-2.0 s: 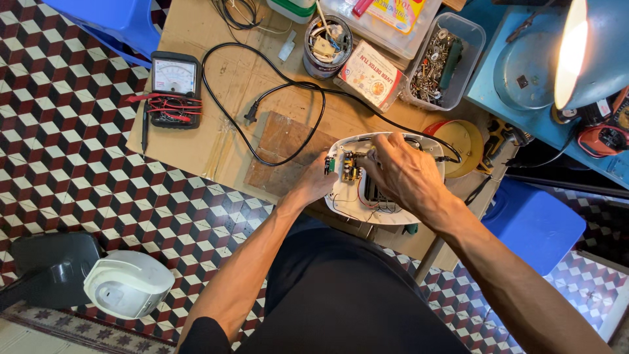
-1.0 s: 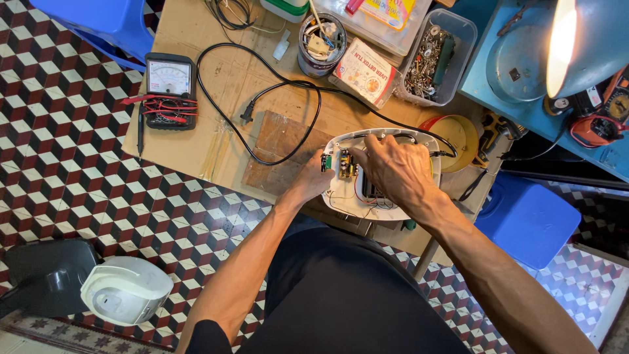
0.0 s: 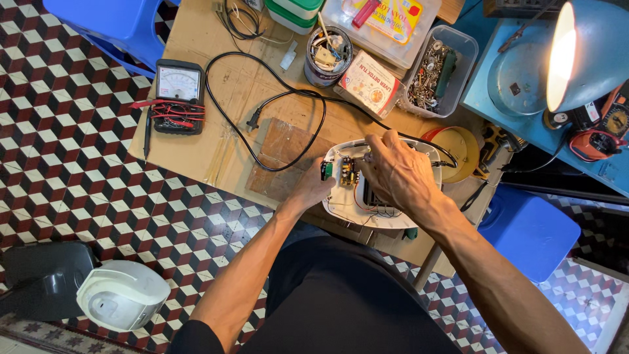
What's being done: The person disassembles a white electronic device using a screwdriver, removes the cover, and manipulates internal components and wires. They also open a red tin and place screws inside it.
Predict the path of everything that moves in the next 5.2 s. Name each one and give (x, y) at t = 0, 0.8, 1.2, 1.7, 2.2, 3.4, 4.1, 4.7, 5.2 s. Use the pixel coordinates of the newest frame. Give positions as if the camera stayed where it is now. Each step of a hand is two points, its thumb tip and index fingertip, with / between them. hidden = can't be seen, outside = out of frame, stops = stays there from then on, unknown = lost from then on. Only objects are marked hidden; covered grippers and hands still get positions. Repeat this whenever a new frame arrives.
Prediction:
purple-handled screwdriver: (367, 159) hidden hidden hidden (361, 182) (378, 196) (409, 221) (426, 256) (393, 235)
left hand: (331, 179)/(327, 163) (325, 183)/(324, 165) (341, 171)/(346, 153) (338, 175)/(341, 159) (336, 169)/(346, 164) (332, 173)/(347, 164) (336, 172)/(346, 165) (352, 166)/(349, 158) (350, 163)/(348, 161)
right hand: (364, 165)/(377, 148) (368, 154)/(377, 154) (361, 166)/(370, 165) (356, 186)/(361, 172) (356, 190)/(366, 177) (372, 211)/(378, 201) (425, 249)/(420, 244) (405, 267)/(412, 248) (379, 236)/(374, 234)

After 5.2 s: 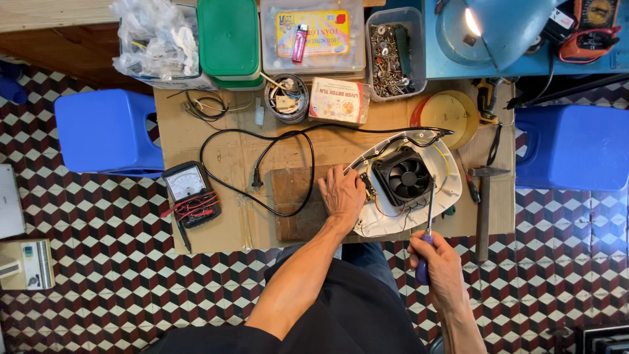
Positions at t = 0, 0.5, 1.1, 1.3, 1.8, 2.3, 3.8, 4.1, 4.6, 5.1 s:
purple-handled screwdriver: (429, 232) (409, 231) (405, 219) (412, 225) (415, 230) (420, 218) (401, 211) (401, 211) (396, 205) (386, 202)
left hand: (359, 180)/(356, 178) (323, 184)/(321, 174) (286, 203)/(280, 200) (268, 189)/(265, 180) (266, 182)/(268, 181) (347, 215)/(339, 198) (351, 214)/(353, 206) stops
right hand: (416, 240)/(411, 238) (396, 240)/(397, 240) (386, 228)/(386, 237) (392, 234)/(390, 237) (394, 239)/(397, 240) (418, 240)/(428, 227) (406, 214)/(415, 211) (406, 214)/(416, 211) (389, 207)/(400, 200) (383, 204)/(398, 201)

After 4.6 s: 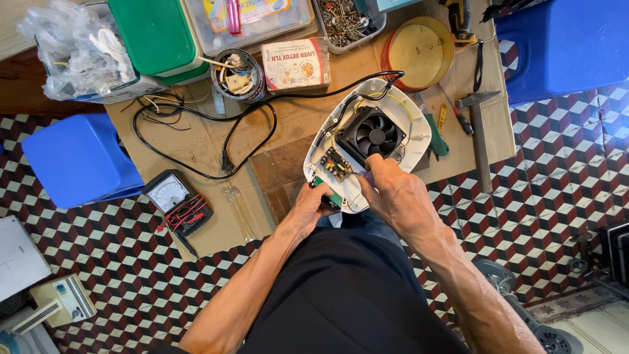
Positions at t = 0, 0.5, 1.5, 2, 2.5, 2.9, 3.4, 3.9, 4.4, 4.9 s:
purple-handled screwdriver: (367, 176) (357, 175) (358, 180) (349, 179) (342, 178) (341, 178) (337, 181) (358, 175) (353, 175) (338, 180)
right hand: (360, 180)/(370, 170) (353, 177)/(369, 171) (365, 194)/(358, 182) (357, 196)/(360, 184) (347, 190)/(346, 173) (354, 194)/(346, 174) (348, 189)/(341, 175) (355, 178)/(365, 164) (357, 184)/(372, 173) (346, 188)/(343, 170)

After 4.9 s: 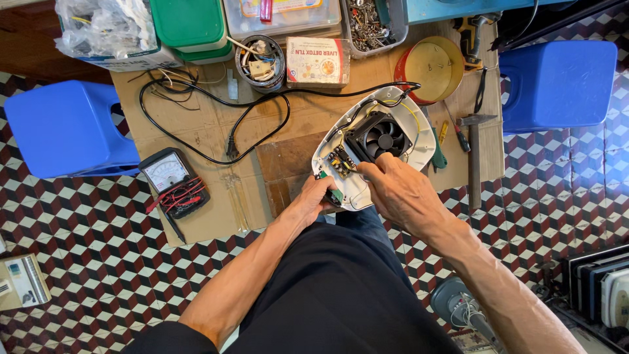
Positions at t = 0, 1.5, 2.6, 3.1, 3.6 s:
purple-handled screwdriver: (358, 172) (369, 176) (403, 193) (413, 205) (421, 197)
left hand: (335, 186)/(336, 176) (332, 187)/(333, 181) (339, 183)/(344, 173) (343, 177)/(343, 176) (349, 174)/(349, 171)
right hand: (365, 180)/(364, 163) (372, 187)/(373, 167) (417, 200)/(419, 197) (432, 214)/(432, 210) (444, 209)/(442, 204)

